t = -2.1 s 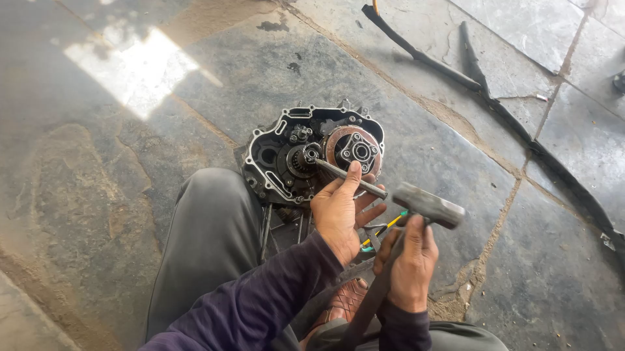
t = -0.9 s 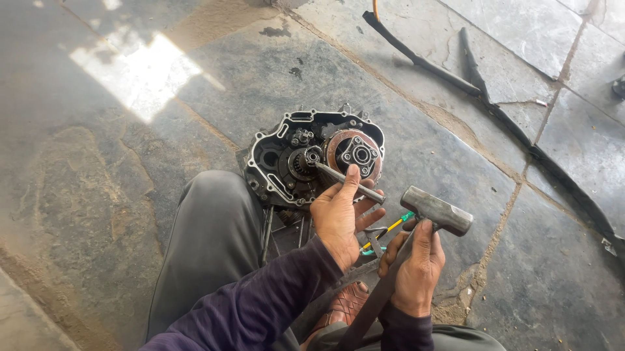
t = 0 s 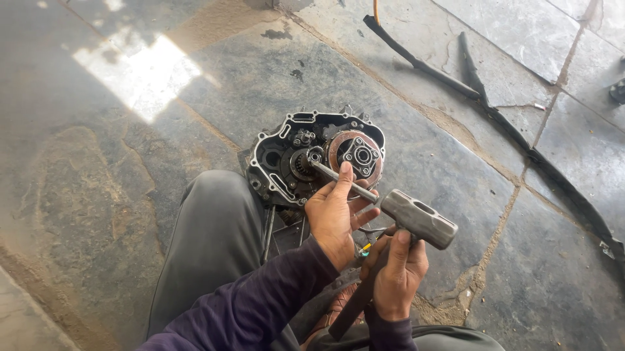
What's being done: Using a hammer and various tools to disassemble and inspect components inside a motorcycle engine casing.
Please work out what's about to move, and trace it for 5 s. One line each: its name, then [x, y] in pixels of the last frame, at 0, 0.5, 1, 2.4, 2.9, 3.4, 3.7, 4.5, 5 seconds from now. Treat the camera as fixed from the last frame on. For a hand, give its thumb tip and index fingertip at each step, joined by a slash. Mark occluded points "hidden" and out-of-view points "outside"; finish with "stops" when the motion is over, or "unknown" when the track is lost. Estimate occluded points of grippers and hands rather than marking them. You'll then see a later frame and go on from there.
steel-headed hammer: [419, 218] [436, 220] [435, 222] [426, 199] [424, 204] [435, 211] [417, 211] [414, 210] [434, 211]
left hand: [344, 167]/[357, 180] [355, 173]/[365, 185] [354, 167]/[369, 180] [355, 166]/[367, 177] [355, 170]/[365, 182] [355, 169]/[363, 183] [354, 170]/[362, 182] [348, 165]/[358, 178] [343, 180]/[357, 179]
right hand: [407, 232]/[389, 232] [423, 232]/[403, 230] [424, 234]/[403, 232] [424, 212]/[399, 217] [417, 216]/[396, 222] [432, 223]/[403, 224] [412, 223]/[393, 233] [407, 222]/[388, 229] [429, 221]/[404, 228]

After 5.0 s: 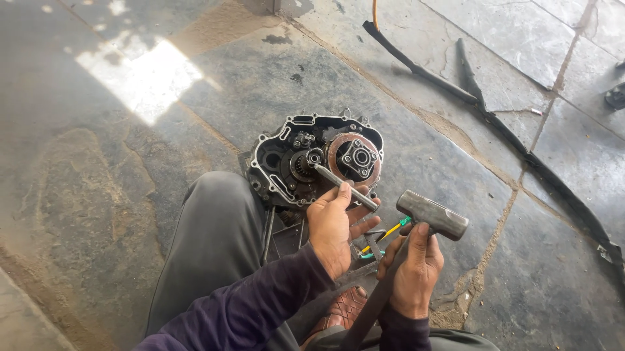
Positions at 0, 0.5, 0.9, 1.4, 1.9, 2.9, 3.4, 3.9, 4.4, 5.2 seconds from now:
steel-headed hammer: [432, 214] [420, 229] [398, 227] [435, 231] [432, 229] [421, 208] [416, 215] [429, 215] [429, 221] [387, 234]
left hand: [343, 185]/[356, 183] [335, 183]/[349, 179] [329, 182]/[344, 180] [343, 180]/[360, 180] [350, 178]/[365, 176] [348, 183]/[356, 178] [345, 183]/[356, 178] [342, 187]/[354, 184] [339, 189]/[353, 186] [334, 188]/[347, 184]
right hand: [427, 225]/[403, 232] [402, 241]/[390, 243] [381, 242]/[372, 243] [420, 241]/[406, 242] [418, 239]/[403, 241] [419, 219]/[396, 226] [411, 226]/[390, 239] [426, 225]/[399, 232] [430, 233]/[402, 236] [372, 243]/[367, 234]

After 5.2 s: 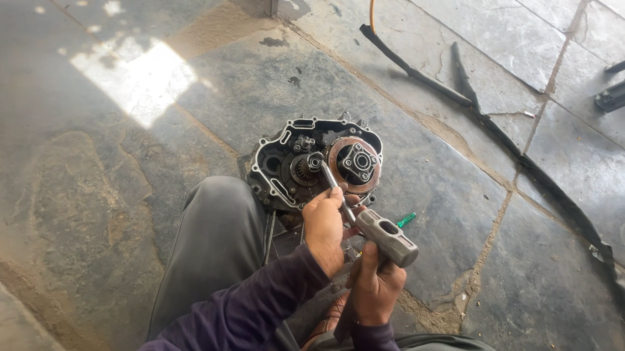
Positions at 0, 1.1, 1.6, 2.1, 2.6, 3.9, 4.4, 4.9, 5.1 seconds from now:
steel-headed hammer: [387, 237] [360, 287] [366, 284] [369, 262] [376, 260] [346, 266] [321, 270] [313, 253] [312, 266]
steel punch chisel: [338, 194] [318, 197] [325, 200] [330, 199] [330, 200] [313, 199] [312, 200] [306, 195] [314, 197]
left hand: [334, 190]/[347, 186] [315, 190]/[329, 199] [325, 191]/[337, 203] [330, 192]/[340, 200] [331, 194]/[339, 204] [313, 191]/[323, 200] [314, 192]/[321, 203] [309, 185]/[316, 193] [316, 188]/[325, 195]
right hand: [372, 246]/[367, 236] [336, 292]/[339, 271] [341, 291]/[344, 272] [353, 266]/[349, 255] [361, 265]/[351, 260] [326, 271]/[329, 254] [298, 275]/[310, 263] [291, 258]/[302, 252] [289, 266]/[304, 256]

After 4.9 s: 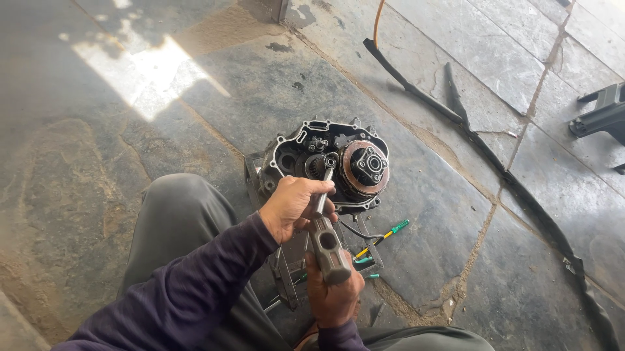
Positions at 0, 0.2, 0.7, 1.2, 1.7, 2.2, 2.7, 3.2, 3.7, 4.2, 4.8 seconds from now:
steel-headed hammer: [329, 250] [330, 262] [340, 261] [355, 271] [370, 260] [375, 254] [376, 249] [379, 255] [360, 264] [344, 264] [349, 271]
steel punch chisel: [323, 193] [331, 195] [334, 196] [340, 199] [344, 197] [344, 195] [345, 193] [339, 198] [334, 200] stops
left hand: [328, 183]/[332, 192] [335, 186]/[340, 195] [337, 190]/[342, 202] [342, 191]/[347, 203] [345, 188]/[354, 201] [345, 187]/[352, 201] [344, 185]/[356, 199] [341, 189]/[348, 202] [338, 192]/[345, 205] stops
right hand: [308, 254]/[318, 249] [308, 261]/[321, 252] [319, 261]/[332, 249] [333, 272]/[342, 263] [350, 263]/[355, 248] [358, 257]/[356, 244] [359, 251]/[358, 237] [365, 258]/[356, 249] [343, 269]/[341, 248] [326, 264]/[336, 253] [326, 271]/[338, 257]

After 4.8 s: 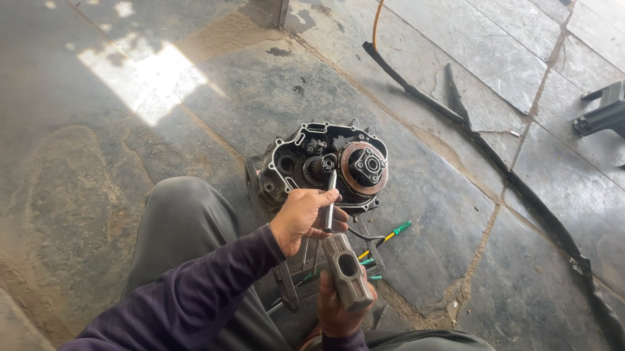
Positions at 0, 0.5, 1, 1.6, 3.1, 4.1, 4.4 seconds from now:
steel-headed hammer: [348, 271] [376, 275] [405, 256] [394, 246] [372, 264] [394, 266] [387, 267]
steel punch chisel: [330, 200] [343, 200] [357, 195] [352, 194] [341, 200] stops
left hand: [333, 190]/[341, 202] [346, 193]/[353, 203] [360, 187]/[371, 195] [354, 187]/[365, 198] [342, 191]/[350, 205] stops
right hand: [324, 271]/[336, 258] [358, 275]/[360, 255] [395, 257]/[374, 264] [384, 249]/[363, 255] [350, 262]/[364, 246] [375, 265]/[373, 250] [369, 266]/[369, 252]

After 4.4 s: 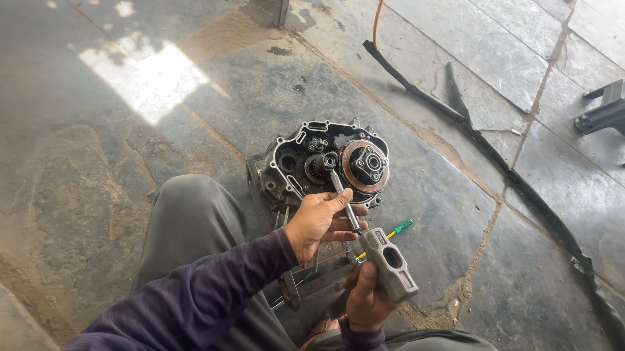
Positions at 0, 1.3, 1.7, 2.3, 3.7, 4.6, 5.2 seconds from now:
steel-headed hammer: [389, 264] [369, 256] [380, 260] [383, 253] [385, 253] [366, 253] [376, 263]
left hand: [346, 190]/[356, 204] [341, 182]/[350, 194] [344, 184]/[354, 197] [346, 195]/[355, 205] [338, 190]/[350, 199] [337, 184]/[348, 191] [339, 189]/[349, 198]
right hand: [370, 264]/[370, 249] [349, 257]/[355, 247] [359, 257]/[363, 242] [365, 254]/[366, 244] [370, 255]/[369, 242] [345, 253]/[352, 246] [356, 262]/[359, 254]

